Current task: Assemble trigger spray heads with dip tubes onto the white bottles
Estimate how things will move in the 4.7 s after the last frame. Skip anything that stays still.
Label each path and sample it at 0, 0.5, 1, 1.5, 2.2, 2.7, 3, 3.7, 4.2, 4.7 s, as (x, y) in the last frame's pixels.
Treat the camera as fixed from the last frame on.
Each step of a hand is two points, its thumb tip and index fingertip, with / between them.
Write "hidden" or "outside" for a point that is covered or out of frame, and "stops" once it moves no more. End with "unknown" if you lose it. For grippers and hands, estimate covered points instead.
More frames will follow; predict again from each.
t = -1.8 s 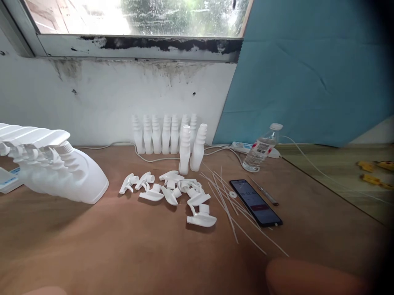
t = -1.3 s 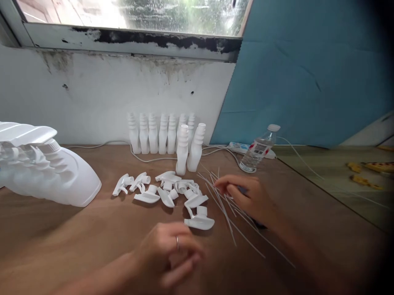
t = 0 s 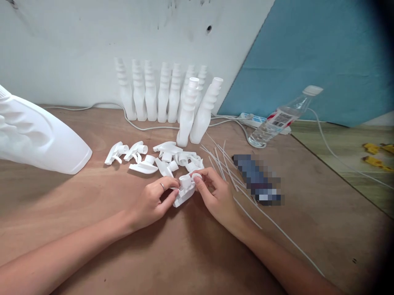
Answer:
white trigger spray head: (185, 191) (181, 192) (181, 196) (179, 197) (178, 197) (175, 197) (174, 197) (180, 194) stops
thin translucent dip tube: hidden hidden hidden hidden hidden hidden hidden (223, 192) (251, 146) (222, 149)
small white washer: (196, 176) (184, 181) hidden hidden hidden hidden hidden hidden hidden hidden
left hand: (176, 193)/(180, 192) (169, 193)/(177, 192) (169, 195)/(180, 189) (178, 202)/(184, 194) (178, 203)/(184, 197) (178, 198)/(178, 186) (178, 199)/(179, 187) stops
right hand: (196, 179)/(194, 180) (191, 182)/(186, 181) (194, 192)/(181, 187) (187, 200)/(180, 196) (186, 202)/(180, 197) (186, 200)/(176, 190) (188, 200)/(178, 192) (217, 174)/(226, 181) (242, 157)/(239, 160) (205, 178)/(205, 175)

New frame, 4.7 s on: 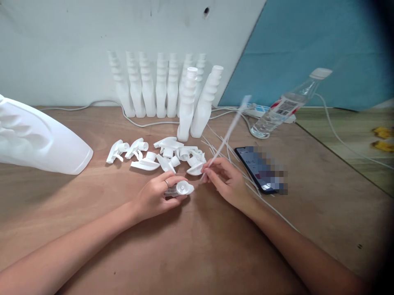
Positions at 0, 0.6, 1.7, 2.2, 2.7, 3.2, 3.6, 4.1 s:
thin translucent dip tube: (225, 141) (268, 165) (188, 129) (212, 126) (241, 133) (217, 132) (201, 130) (176, 146)
left hand: (183, 195)/(189, 182) (183, 196)/(189, 182) (186, 194)/(189, 187) (184, 196)/(188, 185) (185, 196)/(187, 187) (186, 197)/(185, 189) (186, 196)/(184, 189) (175, 192)/(170, 178)
right hand: (207, 171)/(207, 169) (205, 184)/(204, 181) (185, 183)/(183, 193) (188, 187)/(182, 182) (194, 181)/(184, 185) (188, 181)/(184, 192) (187, 179)/(179, 189) (186, 194)/(183, 183)

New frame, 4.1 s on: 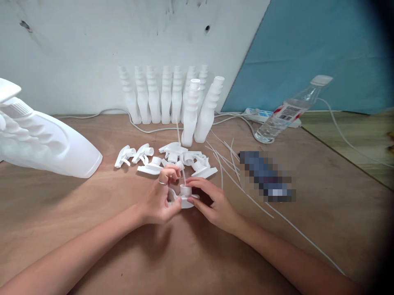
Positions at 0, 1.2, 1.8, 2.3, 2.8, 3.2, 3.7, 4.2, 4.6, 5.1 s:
white trigger spray head: (184, 198) (208, 209) (208, 198) (374, 20) (243, 99) (193, 120) (193, 119) (201, 125) stops
white plastic bottle: (191, 114) (138, 96) (141, 106) (192, 150) (198, 167) (192, 181) (188, 185) (193, 193) (194, 191) (192, 190)
thin translucent dip tube: (181, 152) (179, 140) (181, 141) (262, 96) hidden hidden hidden hidden hidden hidden
left hand: (180, 196)/(175, 182) (131, 98)/(131, 83) (131, 106)/(144, 95) (171, 172)/(184, 150) (187, 190)/(188, 174) (190, 156)/(189, 134) (179, 135)/(172, 136) (184, 142)/(172, 148) (184, 147)/(169, 151) (185, 142)/(169, 149)
right hand: (191, 198)/(187, 187) (213, 196)/(206, 185) (214, 178)/(210, 167) (311, 75)/(273, 80) (237, 139)/(225, 117) (200, 149)/(192, 135) (193, 150)/(199, 125) (192, 150)/(208, 122) (186, 153)/(191, 135) (183, 146)/(192, 130)

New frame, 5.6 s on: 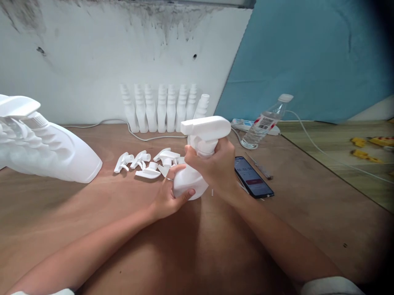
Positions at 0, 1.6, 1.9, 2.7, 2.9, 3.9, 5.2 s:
white trigger spray head: (206, 129) hidden (18, 108) (11, 103) (9, 104) (18, 105) (18, 105)
white plastic bottle: (191, 179) hidden (75, 156) (67, 152) (68, 152) (72, 153) (72, 153)
white trigger spray head: (122, 161) (122, 161) (122, 161) (122, 161) (122, 161) (125, 164) (182, 216)
right hand: (183, 147)/(195, 146) (171, 203)/(164, 196) (171, 202)/(165, 196) (171, 203)/(165, 196) (171, 203)/(165, 197) (254, 193)/(259, 197) (193, 186)/(182, 180)

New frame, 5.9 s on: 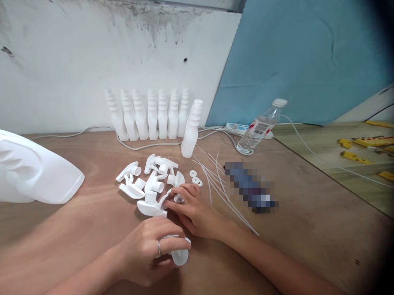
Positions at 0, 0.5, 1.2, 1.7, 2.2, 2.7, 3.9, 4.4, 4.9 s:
white trigger spray head: (179, 252) (172, 227) (171, 226) (168, 225) (171, 223) stops
small white washer: (179, 199) (177, 207) (175, 220) hidden hidden hidden hidden hidden hidden
thin translucent dip tube: hidden hidden hidden hidden hidden (210, 189) (219, 163) (242, 193) (251, 199)
left hand: (175, 253)/(193, 246) (173, 237)/(178, 215) (170, 232)/(174, 221) (169, 229)/(174, 228) (170, 229)/(173, 221) (169, 230)/(178, 221) (173, 231)/(176, 213) stops
right hand: (179, 210)/(165, 205) (174, 210)/(172, 210) (183, 228)/(176, 225) (179, 231)/(173, 227) (183, 224)/(176, 219) (211, 180)/(215, 186) (214, 189)/(217, 189) (189, 214)/(183, 217) (188, 215)/(181, 222)

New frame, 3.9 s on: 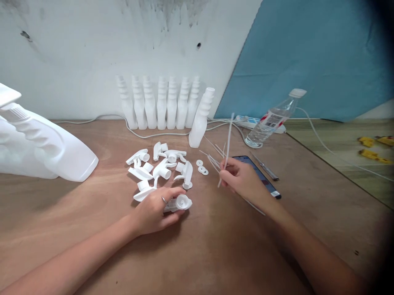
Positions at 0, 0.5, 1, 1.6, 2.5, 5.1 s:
thin translucent dip tube: (227, 152) (248, 177) (256, 182) (235, 176) (149, 176) hidden
white plastic bottle: (201, 120) (201, 120) (201, 120) (201, 120) (201, 120) (226, 148)
left hand: (179, 210)/(183, 195) (179, 210)/(186, 193) (179, 210)/(186, 194) (179, 210)/(186, 194) (181, 211)/(181, 206) (189, 178)/(201, 161)
right hand: (220, 176)/(222, 176) (196, 194)/(190, 197) (195, 196)/(189, 200) (194, 196)/(188, 198) (186, 200)/(174, 200) (342, 87)/(284, 97)

